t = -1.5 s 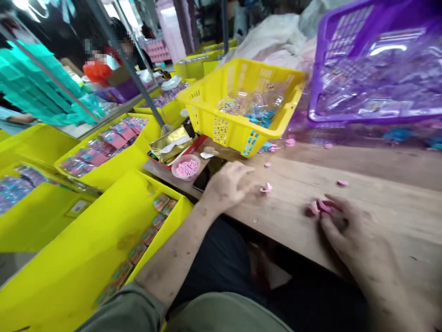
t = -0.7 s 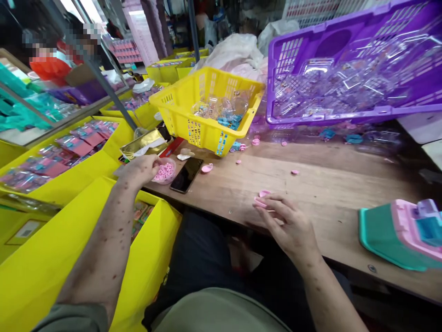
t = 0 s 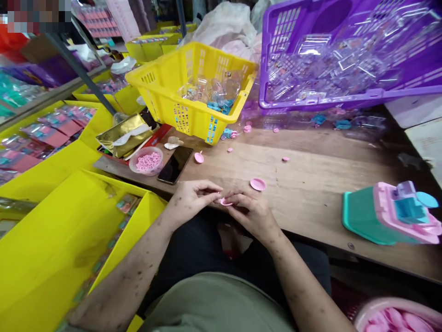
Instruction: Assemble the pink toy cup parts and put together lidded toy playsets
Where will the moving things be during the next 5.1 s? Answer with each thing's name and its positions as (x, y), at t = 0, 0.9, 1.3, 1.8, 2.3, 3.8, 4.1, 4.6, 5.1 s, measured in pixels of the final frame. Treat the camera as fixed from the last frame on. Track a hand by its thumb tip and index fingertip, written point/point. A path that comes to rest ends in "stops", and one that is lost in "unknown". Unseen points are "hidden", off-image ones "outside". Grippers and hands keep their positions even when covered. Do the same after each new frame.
pink toy cup: (224, 202) (225, 204) (226, 202) (235, 187) (231, 186) (231, 186) (231, 186) (231, 186) hidden
pink toy cup: (258, 184) (258, 184) (258, 184) (258, 184) (263, 177) (271, 185) (271, 177) (265, 180) (266, 185)
left hand: (222, 196)/(224, 191) (224, 202)/(225, 199) (229, 201)/(226, 199) (232, 185)/(234, 178) (148, 162)/(145, 164) (256, 186)/(257, 177) (259, 182)/(259, 178) (250, 184)/(256, 182) (251, 188)/(253, 191)
right hand: (225, 203)/(223, 204) (226, 208)/(224, 207) (228, 206)/(225, 204) (249, 192)/(252, 181) (258, 189)/(258, 183) (255, 200)/(255, 197) (257, 197)/(257, 192) (256, 197)/(255, 193) (254, 201)/(252, 197)

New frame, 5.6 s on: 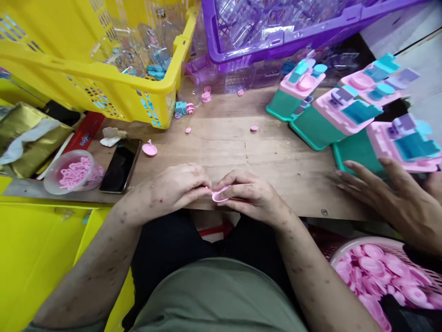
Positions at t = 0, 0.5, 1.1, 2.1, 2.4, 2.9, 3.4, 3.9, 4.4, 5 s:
pink toy cup: (220, 195) (221, 201) (219, 204) (171, 162) (182, 174) hidden hidden hidden hidden hidden
teal and pink toy playset: (294, 90) (294, 90) (294, 90) (294, 90) (294, 90) (294, 90) (294, 90) (297, 94) (261, 126) (214, 166)
teal and pink toy playset: (333, 117) (333, 117) (333, 117) (333, 117) (333, 117) (333, 117) (333, 117) (333, 117) (292, 142) (266, 141)
left hand: (209, 190)/(208, 194) (212, 195)/(204, 201) (213, 199)/(208, 207) (169, 175)/(181, 172) (175, 182)/(168, 170) unknown
right hand: (218, 205)/(211, 203) (220, 210)/(213, 208) (219, 212)/(213, 210) (185, 179)/(173, 176) (188, 181)/(178, 173) unknown

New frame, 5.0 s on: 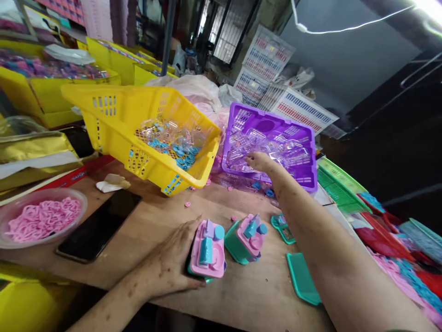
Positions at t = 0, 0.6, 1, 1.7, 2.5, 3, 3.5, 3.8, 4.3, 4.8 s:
clear plastic lid: hidden hidden (238, 141) (265, 164) (228, 231) (225, 240) (203, 257) (205, 256) (207, 255) (208, 253)
left hand: (200, 284)/(205, 220) (203, 285)/(205, 220) (203, 288)/(207, 218) (202, 287)/(208, 222) (205, 284)/(209, 219) (207, 283)/(205, 215) (209, 287)/(207, 226) (209, 284)/(206, 226) (210, 287)/(204, 227) (210, 290)/(205, 228)
right hand: (242, 160)/(242, 163) (230, 155)/(234, 148) (229, 154)/(238, 136) (250, 162)/(257, 159) (233, 221)/(228, 200) (228, 233)/(218, 209) (199, 254)/(191, 223) (201, 251)/(195, 218) (201, 253)/(197, 221) (201, 252)/(200, 223)

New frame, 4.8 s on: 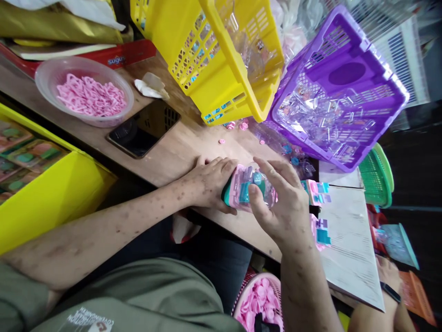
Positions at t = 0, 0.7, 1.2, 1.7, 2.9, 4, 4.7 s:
teal and pink toy playset: (240, 188) (241, 190) (240, 189) (213, 146) stops
clear plastic lid: (254, 186) (251, 190) (248, 186) (221, 140) stops
left hand: (232, 213)/(240, 167) (233, 214)/(241, 168) (231, 209)/(244, 161) (247, 219)/(275, 176) (251, 216)/(265, 170) (244, 216)/(256, 170) (244, 215)/(253, 175)
right hand: (249, 183)/(251, 159) (253, 185)/(252, 161) (275, 185)/(279, 152) (270, 194)/(285, 164) unknown

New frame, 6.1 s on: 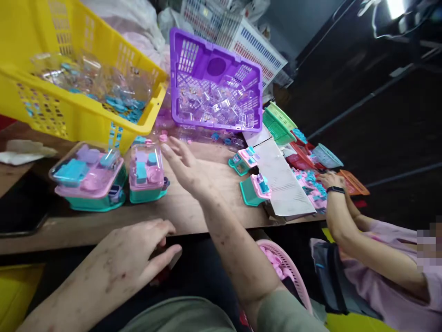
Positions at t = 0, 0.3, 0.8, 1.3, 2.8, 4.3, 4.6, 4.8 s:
teal and pink toy playset: (256, 189) (252, 190) (218, 196) (218, 196) (212, 194) hidden (216, 190) (217, 190)
clear plastic lid: hidden hidden hidden hidden (234, 159) hidden (220, 173) (220, 185)
left hand: (175, 247)/(168, 250) (202, 234)/(202, 213) (218, 216)/(211, 178) (212, 216)/(208, 176) (211, 214)/(203, 172) unknown
right hand: (165, 142)/(170, 131) (248, 176)/(246, 172) (215, 154)/(212, 153) unknown

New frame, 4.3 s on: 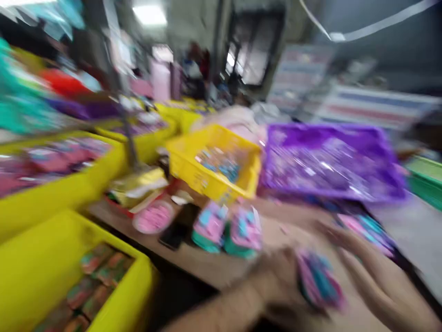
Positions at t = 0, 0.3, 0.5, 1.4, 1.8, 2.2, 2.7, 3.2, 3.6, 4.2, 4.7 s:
teal and pink toy playset: hidden (318, 278) (318, 278) (319, 280) (321, 280) (322, 284) (313, 273) (268, 242) stops
teal and pink toy playset: (366, 232) (366, 232) (366, 232) (366, 232) (366, 232) (366, 232) (366, 232) (349, 236) (316, 247) (316, 247) (323, 250)
clear plastic lid: hidden (323, 255) (321, 270) (320, 275) (321, 275) (323, 278) (316, 270) (272, 236) stops
clear plastic lid: hidden hidden hidden hidden hidden hidden hidden hidden hidden (358, 186) (375, 180)

